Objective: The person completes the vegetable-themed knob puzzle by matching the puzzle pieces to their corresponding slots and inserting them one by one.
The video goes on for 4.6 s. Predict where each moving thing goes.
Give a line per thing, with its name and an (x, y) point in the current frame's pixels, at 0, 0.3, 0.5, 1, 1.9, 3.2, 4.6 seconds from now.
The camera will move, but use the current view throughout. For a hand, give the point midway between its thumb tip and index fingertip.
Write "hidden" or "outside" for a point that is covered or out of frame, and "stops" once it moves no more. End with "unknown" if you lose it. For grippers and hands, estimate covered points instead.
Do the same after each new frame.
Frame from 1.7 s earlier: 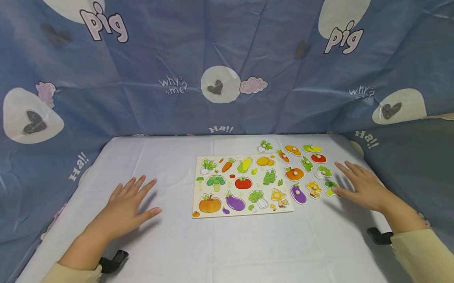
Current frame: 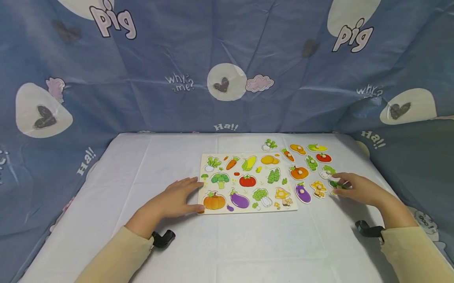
green broccoli puzzle piece: (338, 186) (338, 186) (338, 186) (337, 188) (336, 186) (314, 179) (243, 178)
right hand: (327, 186) (329, 188) (332, 190) (331, 189) (331, 187) (311, 181) (240, 179)

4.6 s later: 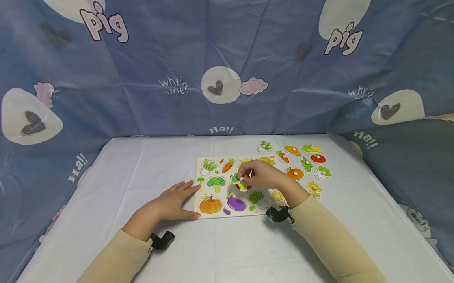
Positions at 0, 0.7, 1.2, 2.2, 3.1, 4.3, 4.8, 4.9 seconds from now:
green broccoli puzzle piece: (239, 181) (216, 183) stops
right hand: (236, 182) (214, 182) (210, 182) (210, 183) (239, 181) (296, 180) (308, 185) (309, 186)

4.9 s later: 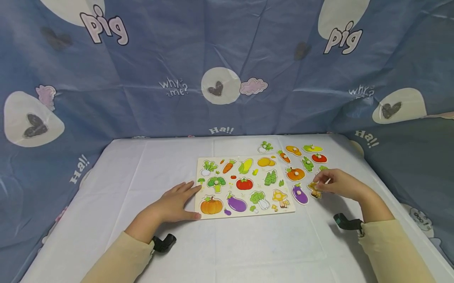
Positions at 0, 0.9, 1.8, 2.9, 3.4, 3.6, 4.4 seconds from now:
yellow mushroom puzzle piece: (315, 190) (314, 190) (314, 189) (290, 195) (282, 199) stops
right hand: (309, 186) (309, 189) (308, 188) (285, 195) (277, 198) stops

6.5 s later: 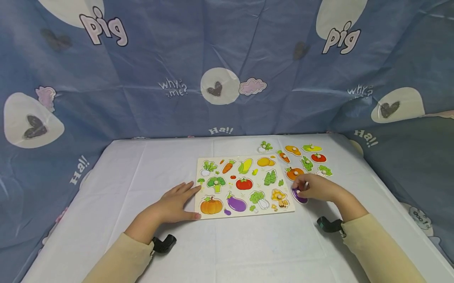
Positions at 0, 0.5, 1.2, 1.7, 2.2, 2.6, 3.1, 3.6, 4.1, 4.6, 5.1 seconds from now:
purple eggplant puzzle piece: (299, 194) (300, 194) (300, 195) (297, 194) (285, 194) (269, 196) (251, 200) (241, 203) (236, 204) stops
right hand: (291, 193) (291, 194) (292, 194) (289, 192) (278, 193) (261, 195) (245, 199) (234, 203) (229, 204) stops

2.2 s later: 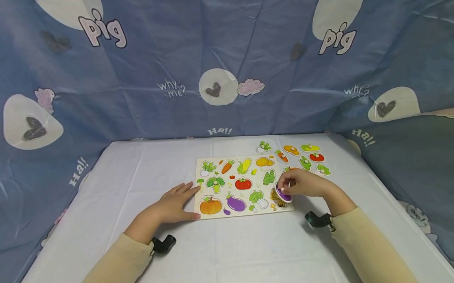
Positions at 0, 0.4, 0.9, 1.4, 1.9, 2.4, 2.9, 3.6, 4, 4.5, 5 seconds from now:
purple eggplant puzzle piece: (284, 193) (267, 195) (251, 200) (240, 202) (235, 203) stops
right hand: (276, 192) (260, 194) (244, 199) (233, 202) (229, 204) (228, 205) (228, 205) (235, 198) (253, 188) (277, 181) (289, 174)

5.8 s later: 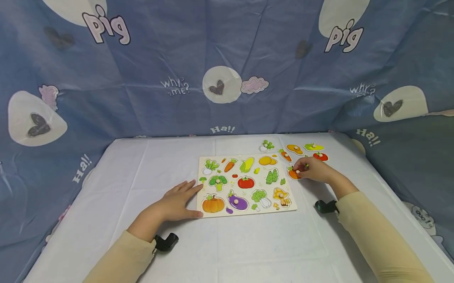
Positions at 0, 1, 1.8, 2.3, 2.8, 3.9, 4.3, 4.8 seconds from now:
orange pumpkin puzzle piece: (297, 173) (297, 174) (293, 179) (280, 183) (263, 188) (220, 202) (213, 204) (212, 204)
right hand: (291, 174) (293, 175) (288, 181) (275, 184) (258, 189) (216, 201) (210, 203) (207, 205)

